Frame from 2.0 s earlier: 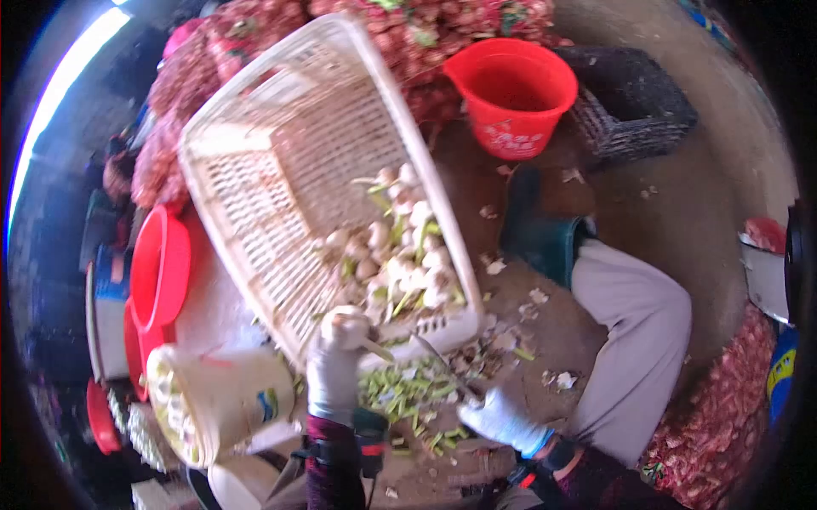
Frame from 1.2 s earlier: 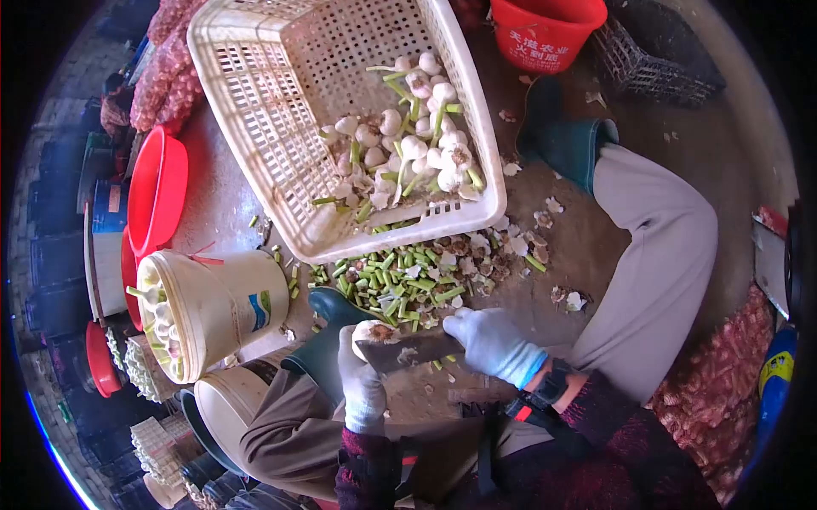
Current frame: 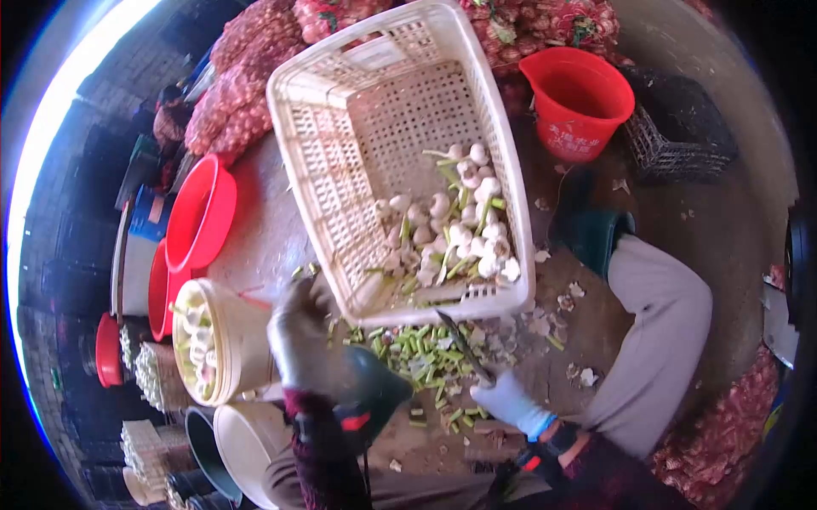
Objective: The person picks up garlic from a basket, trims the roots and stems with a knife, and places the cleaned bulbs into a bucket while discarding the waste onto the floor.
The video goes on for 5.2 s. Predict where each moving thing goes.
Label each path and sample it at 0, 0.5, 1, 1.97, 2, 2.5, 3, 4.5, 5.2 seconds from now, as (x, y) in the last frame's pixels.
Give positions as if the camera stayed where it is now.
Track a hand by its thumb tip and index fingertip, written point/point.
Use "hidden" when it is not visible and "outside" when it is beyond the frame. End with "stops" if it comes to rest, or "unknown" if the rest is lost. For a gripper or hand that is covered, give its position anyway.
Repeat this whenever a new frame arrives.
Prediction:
broad-bladed knife: (465, 347) (494, 333) (496, 327) (467, 377) (475, 373) (466, 372) (474, 363) (516, 327) (455, 388)
garlic bulb: hidden (397, 205) (374, 224) (414, 417) (416, 423) (413, 367) (181, 360) hidden hidden
garlic bulb: hidden hidden hidden hidden hidden hidden hidden (431, 205) (410, 356)
left hand: (296, 295)/(303, 278) (417, 219)/(413, 205) (381, 233)/(377, 219) (434, 435)/(413, 400) (437, 446)/(414, 404) (429, 377)/(412, 360) (168, 366)/(168, 355) (441, 210)/(430, 205) (432, 382)/(409, 338)
right hand: (475, 387)/(476, 381) (499, 367)/(511, 375) (499, 367)/(499, 362) (496, 393)/(495, 389) (501, 390)/(500, 386) (471, 390)/(478, 388) (479, 399)/(484, 390) (504, 363)/(511, 367) (490, 401)/(499, 395)

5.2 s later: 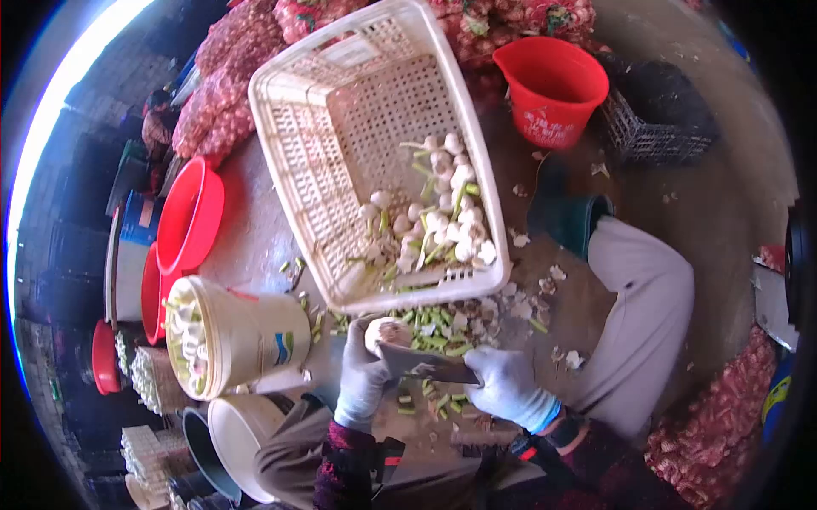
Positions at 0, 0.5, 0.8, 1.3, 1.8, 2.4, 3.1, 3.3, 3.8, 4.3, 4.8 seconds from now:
broad-bladed knife: (431, 366) (421, 393) (447, 349) (440, 352) (468, 309) (456, 300) (444, 316) (483, 314) (514, 280) (496, 292) (459, 371)
garlic bulb: (387, 337) (381, 376) (374, 373) (380, 350) (177, 344) (189, 315) hidden hidden hidden hidden hidden
garlic bulb: hidden hidden hidden hidden hidden hidden hidden hidden hidden (324, 204) (353, 383)
left hand: (406, 359)/(384, 317) (404, 382)/(382, 366) (401, 393)/(368, 353) (400, 366)/(387, 345) (192, 350)/(163, 343) (175, 295)/(169, 287) (311, 240)/(317, 230) (401, 225)/(405, 215) (408, 228)/(403, 210) (325, 196)/(319, 195) (372, 408)/(360, 371)
right hand: (467, 379)/(476, 372) (463, 384)/(458, 380) (473, 369)/(472, 360) (457, 386)/(458, 386) (471, 356)/(480, 349) (459, 342)/(467, 342) (449, 350)/(459, 352) (480, 349)/(488, 350) (491, 335)/(497, 338) (485, 348)/(493, 346) (466, 390)/(477, 383)

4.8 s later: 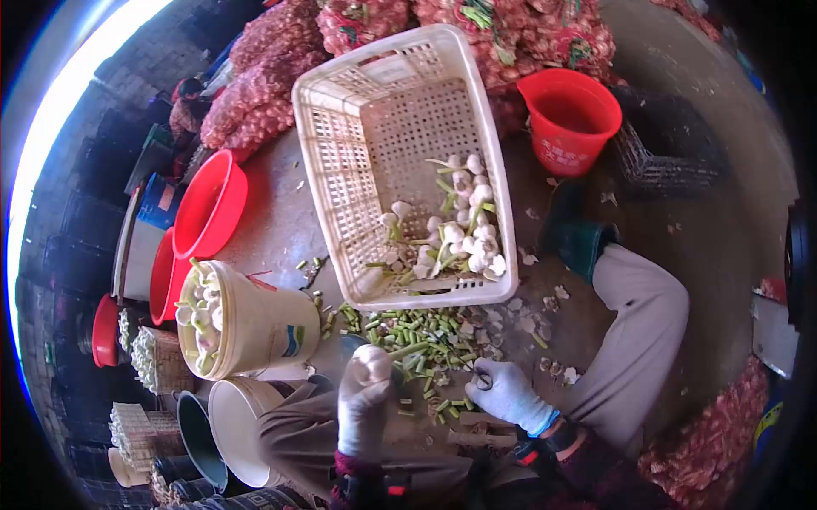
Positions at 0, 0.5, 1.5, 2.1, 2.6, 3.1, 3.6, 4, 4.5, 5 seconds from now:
broad-bladed knife: (465, 366) (426, 390) (465, 349) (443, 369) (461, 354) (495, 330) (442, 350) (418, 397) (451, 363) (456, 339)
garlic bulb: (370, 363) (401, 363) (395, 348) (259, 363) hidden hidden hidden hidden hidden hidden
garlic bulb: hidden hidden hidden hidden hidden (419, 250) (413, 328) (391, 375) (370, 363) hidden
left hand: (387, 386)/(376, 355) (415, 373)/(407, 356) (413, 360)/(393, 338) (269, 363)/(268, 351) (402, 249)/(401, 240) (426, 270)/(419, 253) (423, 346)/(412, 312) (394, 385)/(387, 367) (392, 376)/(373, 351) (269, 395)/(266, 386)
right hand: (470, 384)/(480, 379) (470, 397)/(471, 383) (470, 374)/(469, 368) (455, 388)/(463, 390) (464, 369)/(476, 374) (484, 354)/(491, 357) (470, 370)/(480, 358) (463, 396)/(461, 391) (456, 384)/(461, 385) (458, 381)/(467, 383)

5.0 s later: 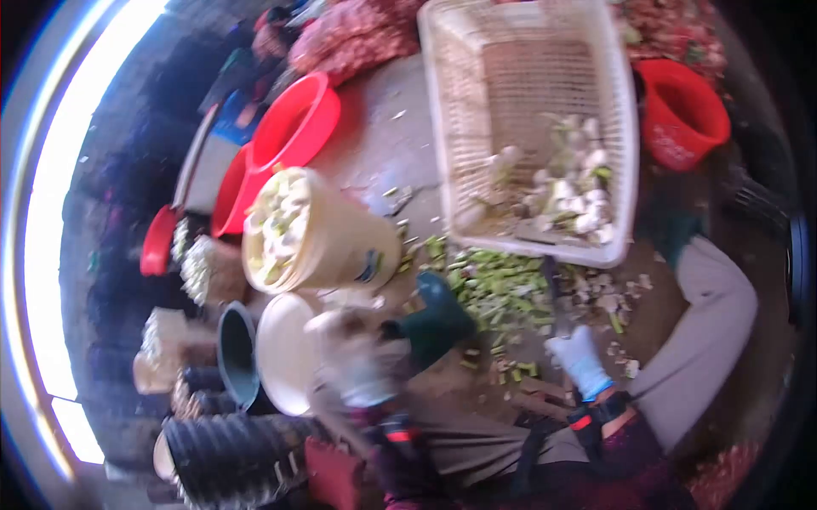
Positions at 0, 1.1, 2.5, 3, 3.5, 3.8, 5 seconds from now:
broad-bladed knife: (555, 296) (578, 275) (569, 303) (544, 302) (563, 287) (567, 285) (516, 339)
garlic bulb: (511, 154) (520, 185) (501, 290) hidden hidden hidden hidden
garlic bulb: hidden hidden hidden hidden (496, 193) (506, 197) (495, 314)
left hand: (350, 315)/(349, 305) (527, 197)/(520, 175) (511, 303)/(504, 278) (293, 336)/(308, 308) (487, 204)/(483, 202) (485, 208)/(489, 199) (510, 324)/(499, 313)
right hand: (548, 341)/(554, 345) (577, 313)/(582, 317) (552, 328)/(557, 334) (552, 342)/(553, 338) (567, 318)/(567, 304) (568, 316)/(571, 314) (553, 349)/(549, 342)

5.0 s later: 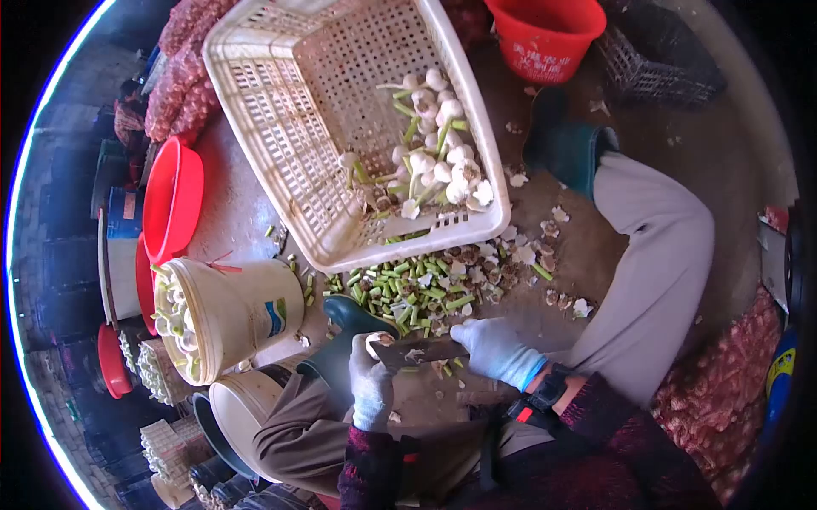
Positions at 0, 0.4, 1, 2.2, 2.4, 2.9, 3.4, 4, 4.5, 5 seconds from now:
broad-bladed knife: (421, 352) (449, 314) (441, 320) (412, 377) (415, 366) (438, 297) (440, 332) (491, 253) (503, 241) (423, 354)
garlic bulb: hidden hidden hidden (366, 358) (372, 351) (343, 341) hidden hidden hidden hidden
garlic bulb: hidden hidden hidden hidden hidden hidden hidden hidden (416, 170) (376, 336)
left hand: (397, 351)/(385, 339) (393, 342)/(364, 315) (233, 418)/(234, 389) (390, 373)/(369, 349) (387, 361)/(375, 344) (367, 351)/(345, 325) (243, 417)/(235, 397) (439, 180)/(432, 165) (446, 191)/(435, 175) (393, 349)/(379, 330)
right hand: (467, 346)/(459, 340) (472, 343)/(472, 339) (449, 347)/(451, 340) (467, 369)/(468, 367) (467, 355)/(465, 350) (448, 342)/(460, 348) (454, 348)/(460, 342) (488, 293)/(493, 296) (501, 289)/(504, 289) (472, 362)/(478, 347)

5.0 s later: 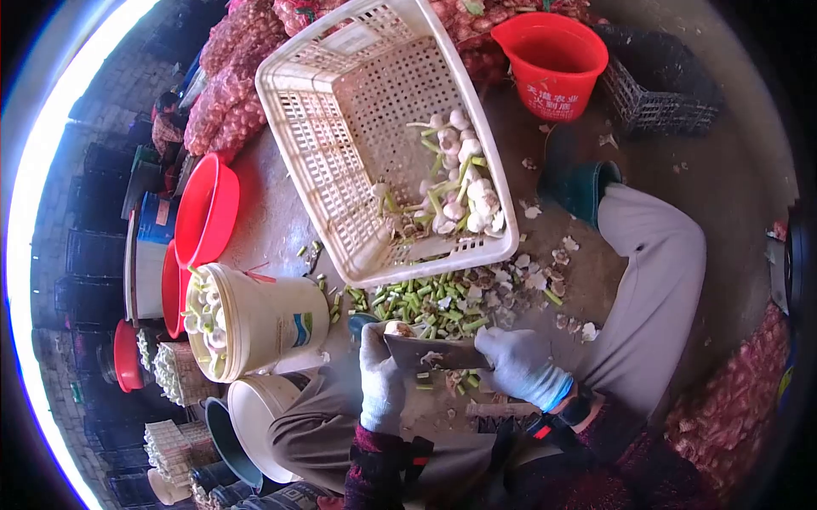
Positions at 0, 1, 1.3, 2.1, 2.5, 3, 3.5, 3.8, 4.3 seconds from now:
broad-bladed knife: (437, 354) (469, 310) (471, 333) (501, 286) (510, 273) (501, 256) (402, 420) (393, 467) (443, 381)
garlic bulb: (397, 333) (440, 213) (571, 14) hidden hidden hidden hidden hidden hidden
garlic bulb: hidden hidden hidden (435, 173) (434, 186) (431, 208) (350, 417) (340, 456) (413, 357)
left hand: (411, 343)/(400, 328) (459, 237)/(450, 210) (513, 30)/(516, 24) (446, 189)/(442, 186) (444, 195)/(431, 184) (426, 237)/(430, 205) (372, 431)/(352, 391) (374, 465)/(336, 437) (419, 362)/(412, 348)
right hand: (480, 365)/(486, 350) (474, 353)/(478, 358) (472, 348)/(476, 341) (493, 317)/(497, 321) (498, 318)/(505, 322) (499, 299)/(504, 295) (454, 419)/(450, 402) (444, 451)/(435, 434) (485, 373)/(483, 367)

